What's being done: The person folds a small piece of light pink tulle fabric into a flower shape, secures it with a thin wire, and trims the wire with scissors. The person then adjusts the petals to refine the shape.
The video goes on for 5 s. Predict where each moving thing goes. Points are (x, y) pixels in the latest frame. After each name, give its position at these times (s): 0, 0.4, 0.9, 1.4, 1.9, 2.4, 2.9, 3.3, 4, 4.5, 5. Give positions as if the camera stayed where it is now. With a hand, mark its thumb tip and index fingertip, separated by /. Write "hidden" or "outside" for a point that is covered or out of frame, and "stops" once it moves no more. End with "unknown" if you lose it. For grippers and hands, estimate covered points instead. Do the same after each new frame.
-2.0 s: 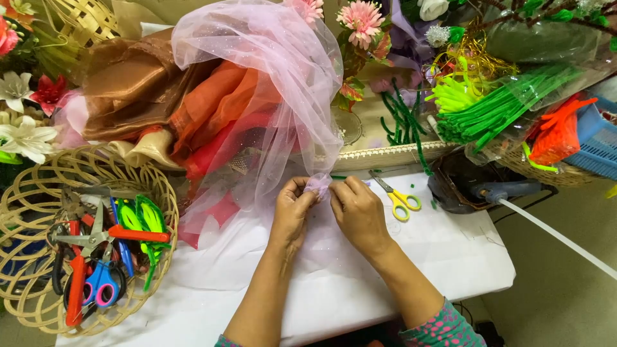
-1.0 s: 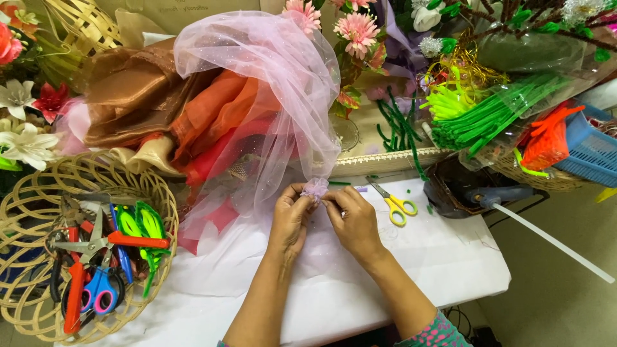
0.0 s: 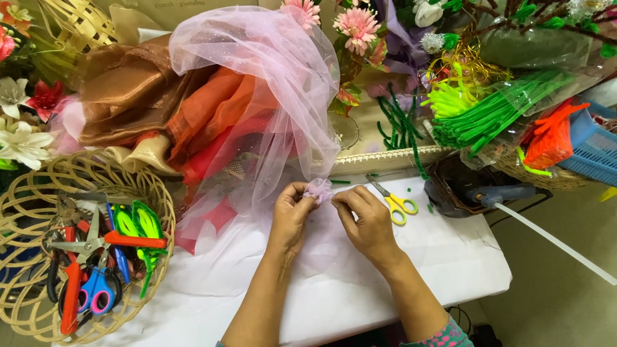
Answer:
needle with thin pale thread: (332, 200) (328, 199) (322, 208) (343, 198) hidden hidden hidden hidden hidden hidden hidden
left hand: (319, 197)/(314, 188) (320, 196)/(314, 188) (319, 197)/(315, 188) (321, 198)/(318, 186) (324, 197)/(320, 187) (322, 199)/(319, 187) (328, 195)/(330, 188) (331, 201)/(327, 193) (320, 198)/(317, 195) (322, 198)/(320, 193) (324, 200)/(322, 194)
right hand: (336, 199)/(332, 201) (332, 200)/(328, 200) (326, 209)/(324, 207) (348, 198)/(342, 191) (347, 174)/(335, 170) (342, 190)/(337, 189) (341, 189)/(340, 189) (338, 191)/(338, 193) (341, 190)/(338, 188) (337, 195)/(335, 192) (337, 194)/(334, 191)

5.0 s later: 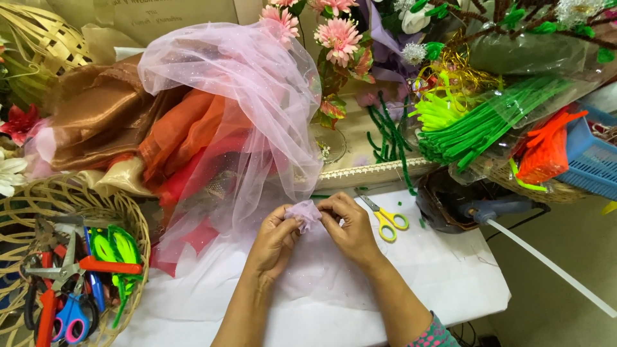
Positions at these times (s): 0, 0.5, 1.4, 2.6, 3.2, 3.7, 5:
right hand: (317, 213)/(314, 210) (316, 216)/(312, 212) (311, 215)/(310, 215) (311, 214)/(315, 207) (318, 216)/(322, 212) (309, 215)/(311, 212) (338, 207)/(331, 219)

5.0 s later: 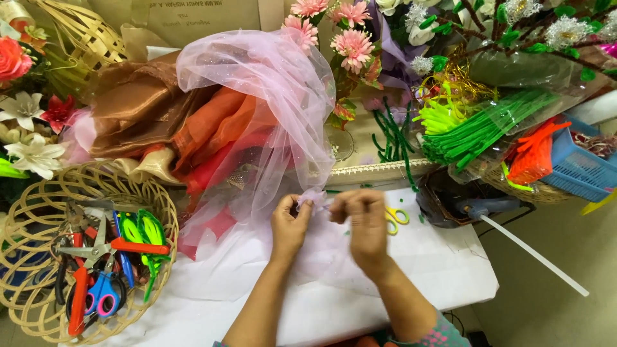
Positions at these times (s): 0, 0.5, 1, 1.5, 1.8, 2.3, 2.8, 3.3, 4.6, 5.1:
small light pink tulle flower: (313, 200) (308, 200) (315, 204) (317, 204) (318, 203) (323, 205) (327, 207) (333, 209) (340, 230) (338, 226)
needle with thin pale thread: (330, 208) (418, 246) (532, 295) (327, 215) (325, 211) hidden hidden hidden hidden hidden
left hand: (309, 203)/(306, 205) (304, 200)/(302, 204) (311, 203)/(309, 205) (316, 206)/(312, 206) (317, 208)/(313, 209) (321, 215)/(319, 209) (321, 216)/(323, 210) (324, 220)/(324, 214) (331, 229)/(341, 227) (327, 224)/(332, 214)

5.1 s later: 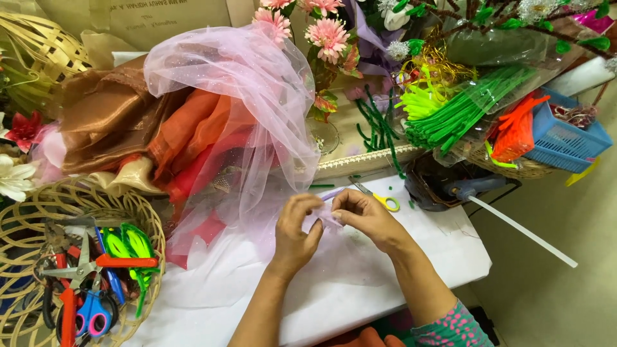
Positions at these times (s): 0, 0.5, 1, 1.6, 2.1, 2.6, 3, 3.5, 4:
small light pink tulle flower: (330, 218) (315, 202) (311, 203) (311, 199) (299, 198) (302, 197) (307, 201) stops
needle with thin pale thread: hidden hidden hidden (337, 212) (403, 253) (517, 325) (328, 217) (316, 207) (315, 209)
left hand: (319, 216)/(323, 206) (323, 209)/(318, 209) (317, 205)/(318, 208) (307, 203)/(307, 208) (295, 198)/(295, 206) (298, 198)/(298, 203) (305, 202)/(305, 206) stops
right hand: (332, 215)/(333, 209) (326, 205)/(324, 205) (322, 206)/(321, 208) (349, 204)/(348, 208) unknown

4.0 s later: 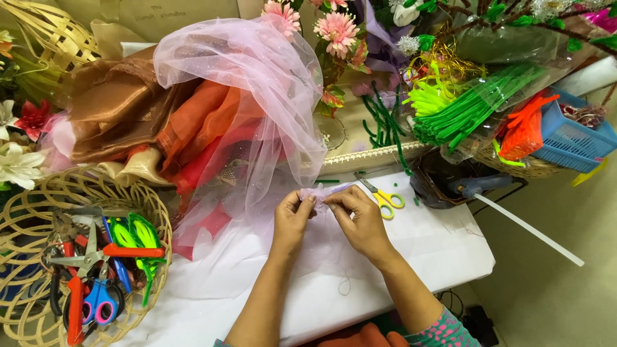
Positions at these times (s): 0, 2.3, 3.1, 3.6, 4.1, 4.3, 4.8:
small light pink tulle flower: (313, 198) (293, 185) (315, 197) (319, 198) stops
needle with thin pale thread: (324, 202) (529, 256) (325, 199) (328, 201) stops
left hand: (314, 195)/(316, 200) (288, 179)/(288, 183) (314, 194)/(313, 201) (317, 198)/(316, 203) stops
right hand: (332, 204)/(324, 199) outside (334, 200)/(326, 198) (338, 203)/(329, 202) (334, 206)/(329, 201) (332, 205)/(329, 201) (337, 200)/(336, 193)

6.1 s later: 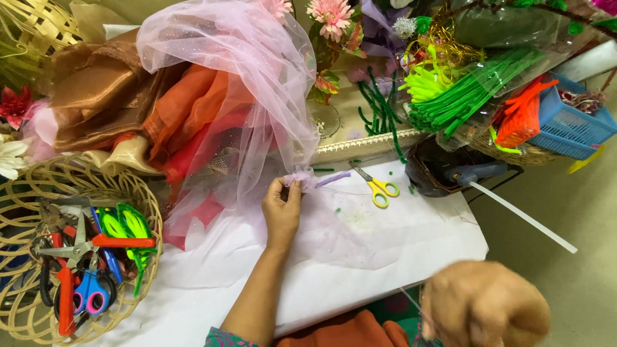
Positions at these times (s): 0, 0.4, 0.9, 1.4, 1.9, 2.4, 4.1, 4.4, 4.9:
small light pink tulle flower: (300, 181) (301, 181) (299, 182) (312, 184) (313, 184) (315, 184) (295, 181) (306, 187) (308, 188)
needle with thin pale thread: (411, 300) (382, 319) (383, 322) (325, 218) (328, 216) (326, 220) hidden (361, 203) (316, 187)
left hand: (297, 182)/(298, 186) (295, 179)/(297, 184) (294, 179)/(295, 183) (304, 182)/(305, 187) (309, 183)/(309, 189) (312, 187)/(310, 191) (291, 182)/(289, 185) (305, 188)/(303, 193) (307, 190)/(305, 192)
right hand: (462, 309)/(457, 307) outside (407, 284)/(407, 292) (334, 201)/(336, 195) (335, 197)/(339, 190) (332, 200)/(324, 196) unknown

